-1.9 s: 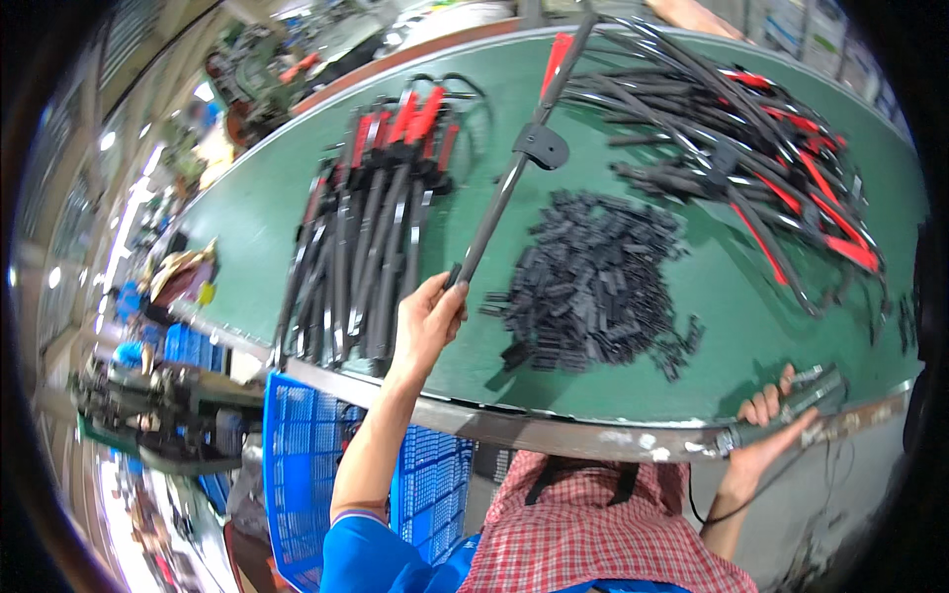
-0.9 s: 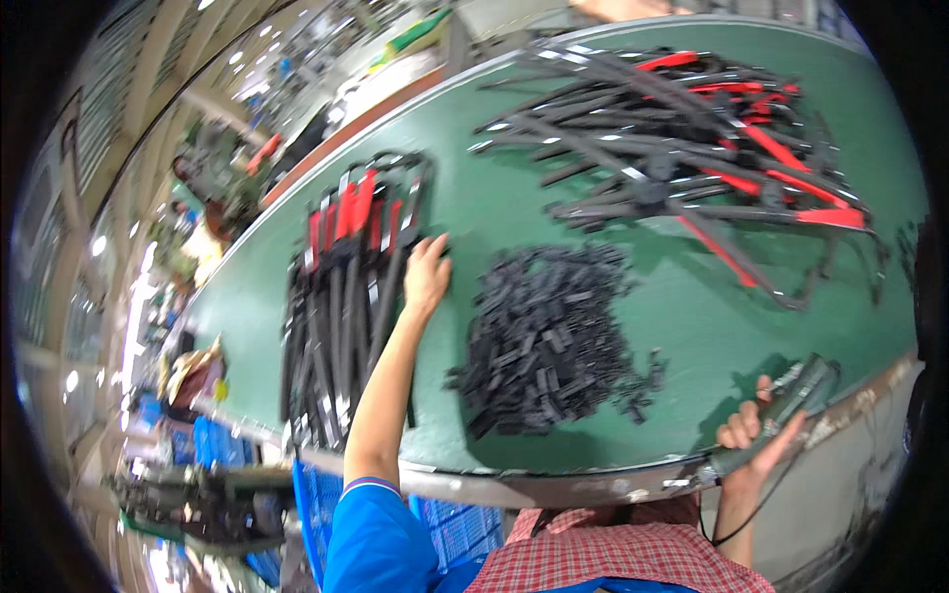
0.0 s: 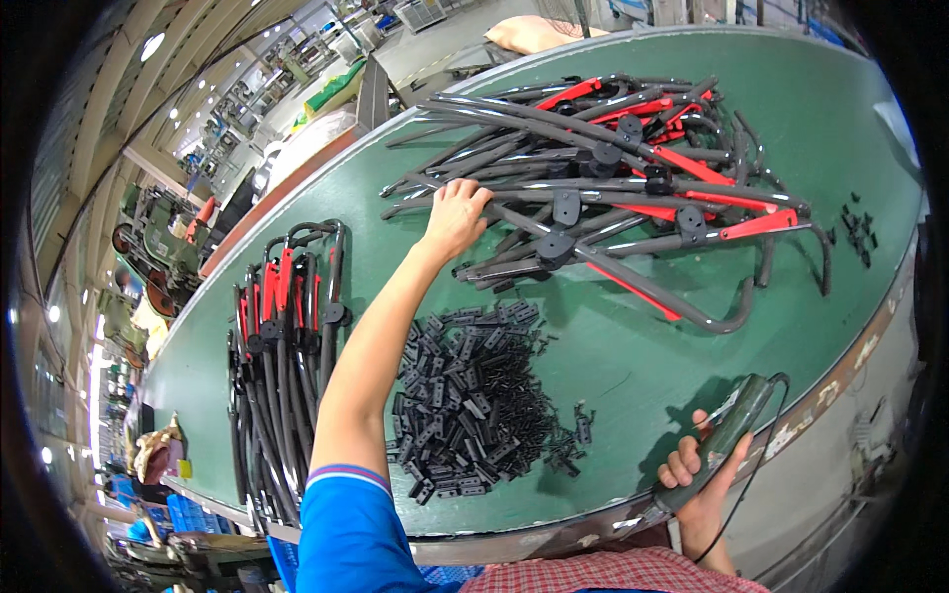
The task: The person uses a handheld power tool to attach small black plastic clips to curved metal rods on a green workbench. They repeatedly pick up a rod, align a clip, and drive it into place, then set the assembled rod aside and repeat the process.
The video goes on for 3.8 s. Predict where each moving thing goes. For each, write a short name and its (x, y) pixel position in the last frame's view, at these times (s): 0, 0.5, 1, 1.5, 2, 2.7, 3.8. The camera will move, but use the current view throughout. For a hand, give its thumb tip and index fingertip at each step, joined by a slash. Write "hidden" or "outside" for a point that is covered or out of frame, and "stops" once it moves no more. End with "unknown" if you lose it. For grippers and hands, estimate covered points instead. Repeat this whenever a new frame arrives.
green electric screwdriver: (712, 448) (726, 458) (669, 457) (665, 461) (675, 432) (691, 455) (706, 481)
curved black rod with red lever: (543, 233) (594, 463) (607, 475) (583, 481) stops
small black screw: hidden hidden hidden hidden (556, 459) (562, 460) (573, 472)
left hand: (481, 220)/(487, 196) (509, 505)/(503, 492) (589, 481)/(585, 456) (541, 411)/(535, 404) (541, 443)/(548, 437) (549, 461)/(562, 451) (557, 469)/(576, 462)
right hand: (753, 431)/(701, 415) (768, 444)/(716, 423) (711, 443)/(647, 404) (713, 451)/(641, 416) (759, 461)/(690, 335) (765, 490)/(709, 361) (769, 522)/(741, 398)

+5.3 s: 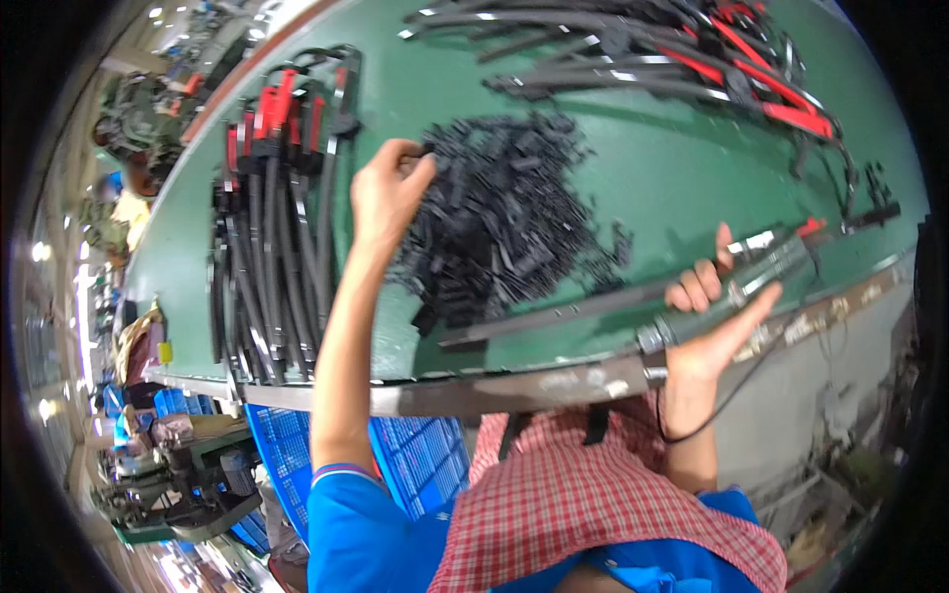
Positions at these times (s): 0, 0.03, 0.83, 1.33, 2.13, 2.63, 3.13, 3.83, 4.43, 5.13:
green electric screwdriver: (727, 296) (723, 298) (709, 332) (639, 286) (699, 287) (694, 291) (582, 313) (767, 319) (752, 307) (755, 305)
curved black rod with red lever: (652, 292) (652, 292) (623, 297) (602, 308) (642, 293) (636, 295) (615, 302) (671, 277) (196, 247) hidden
curved black rod with red lever: (611, 25) (611, 25) (611, 25) (611, 25) (611, 25) (611, 25) (611, 25) (611, 25) (611, 25) (633, 19)
small black plastic clip: (424, 151) (434, 168) (569, 316) (576, 313) hidden hidden (570, 314) hidden hidden hidden
left hand: (434, 173)/(424, 168) (438, 183)/(429, 175) (566, 329)/(562, 307) (570, 331)/(565, 311) (564, 328)/(568, 293) (564, 335)/(565, 305) (562, 334)/(559, 308) (572, 331)/(568, 304) (223, 279)/(223, 286) (487, 28)/(486, 16)
right hand: (781, 284)/(723, 231) (781, 284)/(723, 231) (771, 431)/(701, 191) (721, 343)/(571, 184) (806, 349)/(709, 155) (798, 365)/(682, 158) (613, 393)/(561, 228) (815, 331)/(747, 253) (792, 297)/(748, 262) (786, 307)/(740, 270)

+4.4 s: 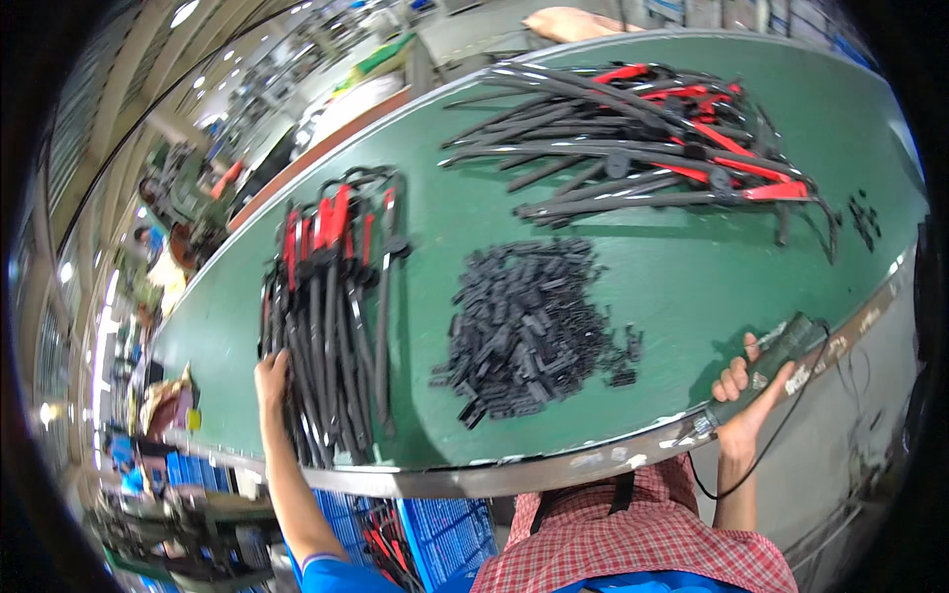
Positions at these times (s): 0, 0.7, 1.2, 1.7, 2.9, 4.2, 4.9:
green electric screwdriver: (756, 378) (759, 375) (757, 370) (804, 327) (783, 367) (791, 363) (709, 389)
curved black rod with red lever: (608, 151) (631, 154) (699, 266) (683, 386) (646, 143) (637, 232) (670, 385)
curved black rod with red lever: (706, 196) (706, 196) (726, 257) (708, 262) stops
left hand: (286, 353)/(283, 359) (530, 158)/(529, 147) (558, 279)/(552, 314) (530, 441)/(516, 448) (638, 158)/(659, 176) (570, 317)/(569, 316) (605, 422)/(605, 395)
right hand: (791, 361)/(750, 341) (788, 371)/(743, 349) (787, 356)/(747, 337) (838, 316)/(807, 293) (810, 359)/(782, 338) (822, 351)/(789, 326) (743, 373)/(690, 341)

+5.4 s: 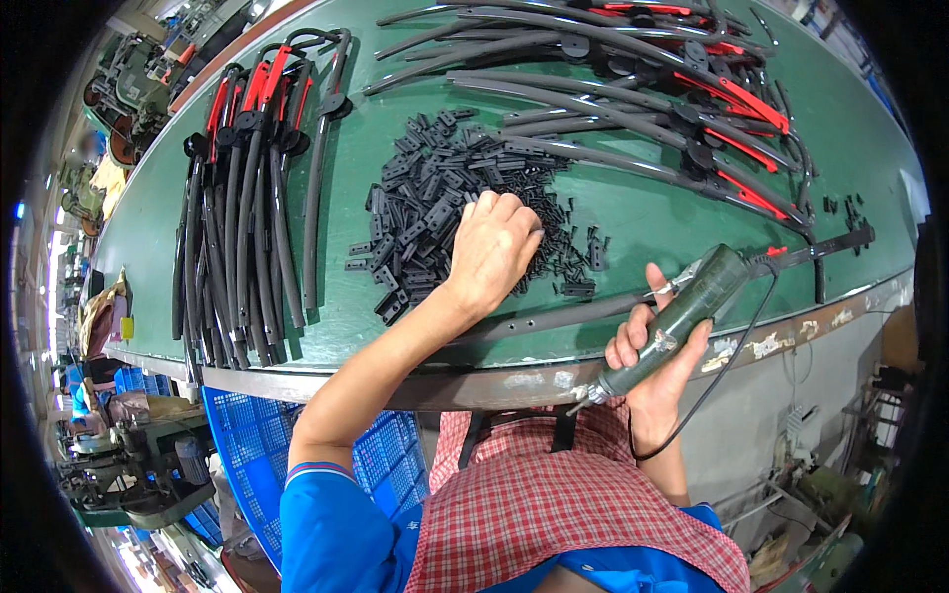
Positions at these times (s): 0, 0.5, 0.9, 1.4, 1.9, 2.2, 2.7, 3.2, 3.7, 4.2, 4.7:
green electric screwdriver: (670, 323) (711, 300) (735, 257) (731, 282) (717, 292) (689, 305) (689, 310) (687, 307) (683, 308) (686, 306) (691, 309)
small black plastic clip: hidden hidden hidden hidden hidden hidden hidden hidden hidden (492, 222) (486, 241)
small black screw: hidden hidden (562, 256) (565, 282) (563, 344) (558, 369) (548, 375) stops
left hand: (536, 238)/(532, 229) (542, 245)/(535, 235) (555, 264)/(564, 248) (563, 266)/(579, 265) (523, 285)/(523, 266) (423, 238)/(447, 210) (421, 234)/(437, 210) (438, 246)/(446, 214) (451, 234)/(465, 200) (473, 233)/(499, 205) (473, 257)/(482, 228)
right hand: (721, 323)/(651, 269) (773, 302)/(691, 227) (819, 299)/(755, 160) (809, 357)/(769, 180) (775, 295)/(724, 227) (745, 297)/(688, 246) (744, 300)/(688, 250) stops

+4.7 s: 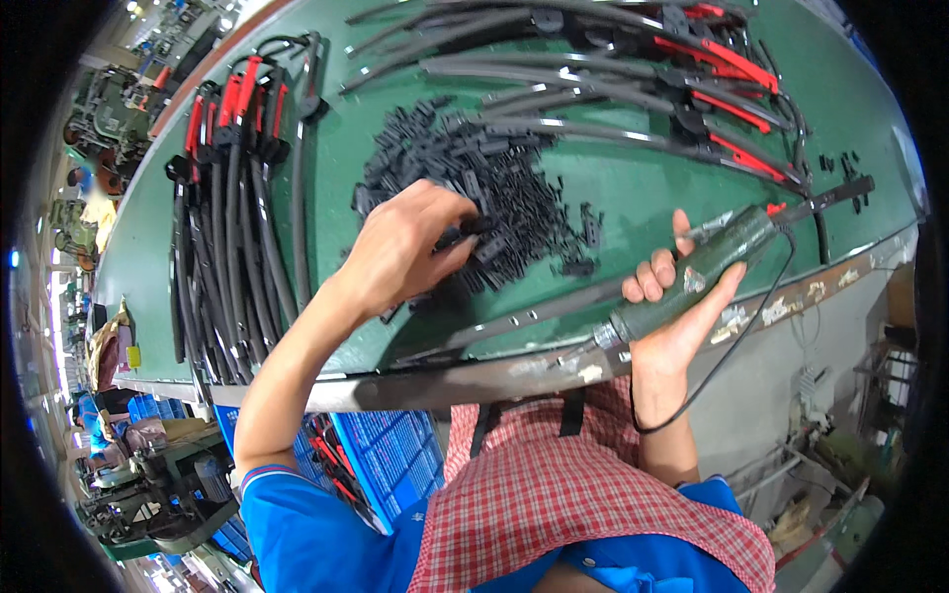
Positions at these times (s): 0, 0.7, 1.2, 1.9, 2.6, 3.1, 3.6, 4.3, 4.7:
green electric screwdriver: (694, 279) (676, 348) (571, 336) (661, 296) (624, 302) (557, 332) (608, 241) (720, 292) (715, 297)
curved black rod with red lever: (608, 291) (588, 293) (537, 314) (570, 291) (562, 297) (556, 300) (556, 300) (174, 178) (189, 172)
small black plastic clip: (474, 227) (525, 319) (529, 321) (515, 321) (530, 320) (525, 321) hidden hidden hidden
left hand: (462, 245)/(468, 215) (520, 334)/(512, 311) (522, 337)/(514, 319) (523, 337)/(516, 290) (519, 344)/(517, 322) (511, 340)/(509, 309) (515, 342)/(517, 308) (182, 249)/(173, 240) (282, 124)/(283, 128)
right hand: (743, 267)/(678, 220) (749, 445)/(683, 205) (668, 410)/(508, 199) (770, 381)/(673, 151) (743, 372)/(614, 158) (642, 470)/(531, 185) (702, 253)/(582, 152) (756, 276)/(712, 241) (752, 291)/(707, 251)

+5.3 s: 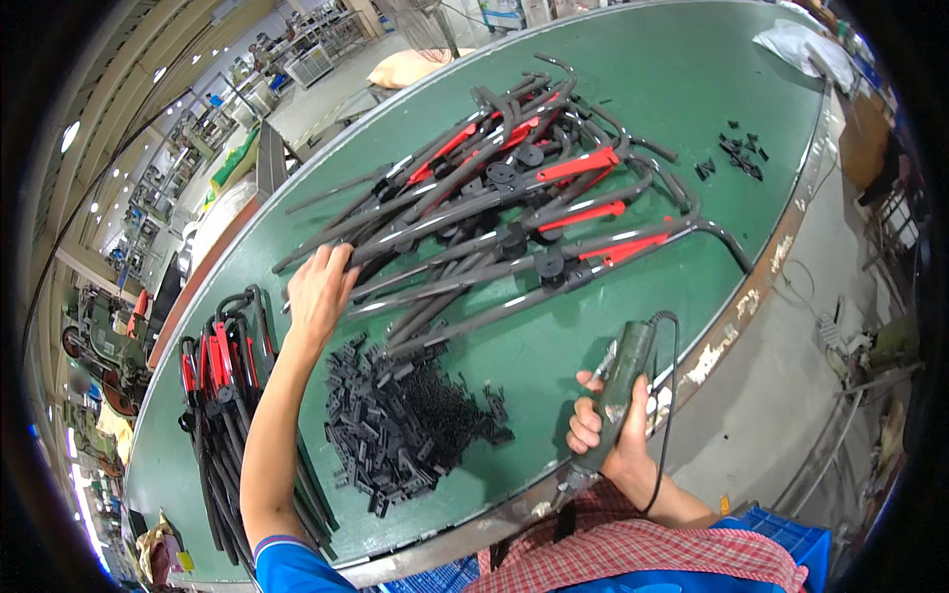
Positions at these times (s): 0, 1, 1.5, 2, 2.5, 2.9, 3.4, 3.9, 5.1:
green electric screwdriver: (615, 397) (585, 431) (588, 420) (566, 389) (527, 421) (543, 412) (590, 377) (572, 404) (530, 488)
curved black rod with red lever: (492, 199) (503, 450) stops
small black plastic clip: hidden hidden hidden hidden hidden hidden hidden (344, 400) (490, 474)
small black screw: hidden hidden hidden (473, 416) (474, 437) (476, 438) (482, 457) hidden hidden
left hand: (355, 272)/(349, 250) (448, 486)/(442, 464) (470, 432)/(462, 420) (471, 427)/(469, 413) (462, 429)/(473, 445) (464, 426)/(475, 446) (431, 425)/(459, 422) (345, 403)/(339, 396) (490, 487)/(478, 467)
right hand: (645, 374)/(582, 379) (625, 405)/(545, 393) (631, 396)/(544, 385) (633, 366)/(537, 313) (605, 461)/(511, 325) (621, 437)/(528, 319) (658, 355)/(564, 308) (610, 373)/(544, 368) (596, 529)/(490, 394)

